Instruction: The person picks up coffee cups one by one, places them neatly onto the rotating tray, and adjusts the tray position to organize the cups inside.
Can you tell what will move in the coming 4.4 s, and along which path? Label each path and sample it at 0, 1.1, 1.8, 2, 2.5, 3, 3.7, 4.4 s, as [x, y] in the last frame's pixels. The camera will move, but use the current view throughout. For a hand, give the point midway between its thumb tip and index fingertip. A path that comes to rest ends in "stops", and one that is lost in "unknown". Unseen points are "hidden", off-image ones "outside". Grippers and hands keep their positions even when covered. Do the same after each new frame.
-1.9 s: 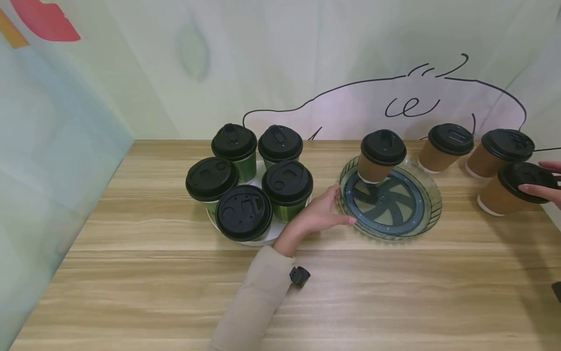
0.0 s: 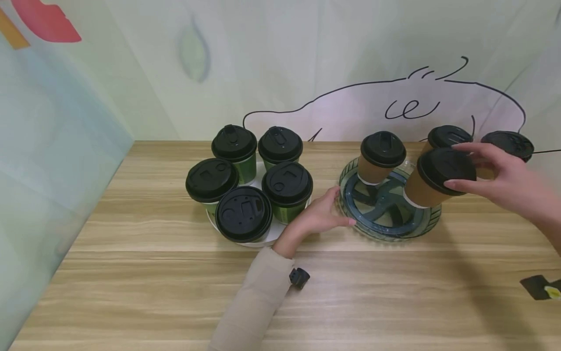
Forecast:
brown coffee cup with black lid: [437, 177] [377, 189] [364, 183] [363, 182] [363, 181] [363, 178] [363, 174] [363, 171]
brown coffee cup with black lid: [380, 157] [380, 157] [380, 157] [380, 157] [380, 149] [386, 151] [391, 153] [395, 154]
right hand: [435, 166] [369, 181] [353, 176] [351, 175] [361, 171] [405, 155] [440, 147] [449, 133]

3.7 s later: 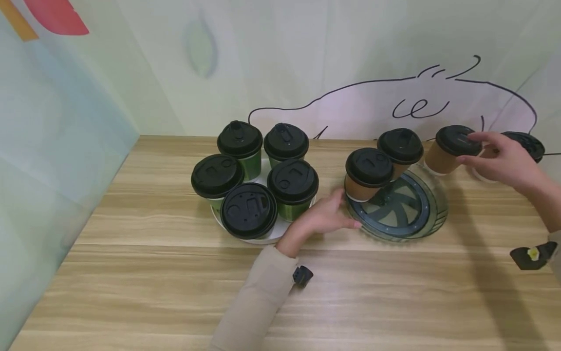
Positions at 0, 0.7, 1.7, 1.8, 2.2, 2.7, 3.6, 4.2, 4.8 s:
brown coffee cup with black lid: [452, 149] [452, 149] [454, 150] [453, 150] [454, 150] [455, 152] [459, 158] [465, 160] [473, 165]
brown coffee cup with black lid: [399, 152] [402, 154] [413, 159] stops
right hand: [449, 147] [458, 133] [451, 138] [450, 138] unknown

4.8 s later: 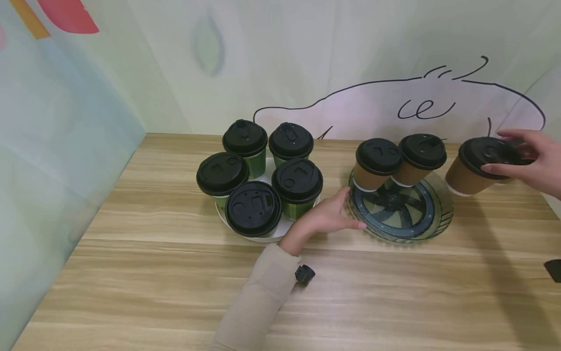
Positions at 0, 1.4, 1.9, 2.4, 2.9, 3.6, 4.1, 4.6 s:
brown coffee cup with black lid: [479, 166] [440, 189] [415, 194] [399, 197] [390, 198] stops
right hand: [477, 146] [438, 175] [411, 183] [395, 187] [385, 191] stops

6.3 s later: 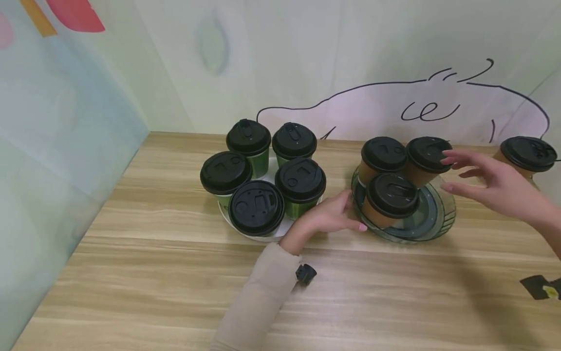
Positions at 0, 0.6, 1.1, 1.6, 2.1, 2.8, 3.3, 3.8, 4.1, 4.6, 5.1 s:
brown coffee cup with black lid: [381, 160] [385, 156] [392, 153] [396, 153] hidden hidden [400, 152] stops
brown coffee cup with black lid: [389, 200] [385, 195] [381, 190] [378, 186] hidden hidden [377, 183] stops
brown coffee cup with black lid: [522, 159] [522, 159] [518, 161] [518, 161] [518, 161] [516, 160] [516, 161] [515, 167] [514, 173] [513, 181] [510, 186]
brown coffee cup with black lid: [426, 161] [432, 165] [437, 170] [440, 173] hidden hidden [443, 173] stops
right hand: [430, 172] [488, 148] [514, 146] [522, 150] [520, 145] [516, 146] [517, 147] [517, 150] [515, 155] [514, 163] [509, 165]

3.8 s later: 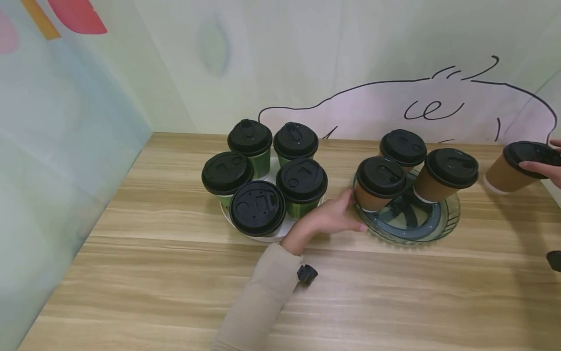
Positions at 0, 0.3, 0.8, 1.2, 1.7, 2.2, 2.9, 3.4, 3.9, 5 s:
brown coffee cup with black lid: [522, 166] [521, 172] [520, 180] [516, 186] [513, 193] [509, 201] [466, 203] [440, 206] [430, 208] [429, 207]
right hand: [524, 149] [522, 154] [521, 162] [515, 164] unknown

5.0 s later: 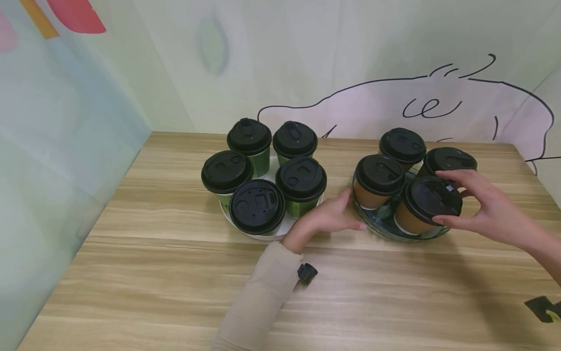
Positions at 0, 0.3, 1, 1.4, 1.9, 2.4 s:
left hand: [346, 204] [346, 203] [348, 196] [348, 192] stops
right hand: [424, 199] [424, 199] [424, 199] [426, 198] [434, 192] [449, 178]

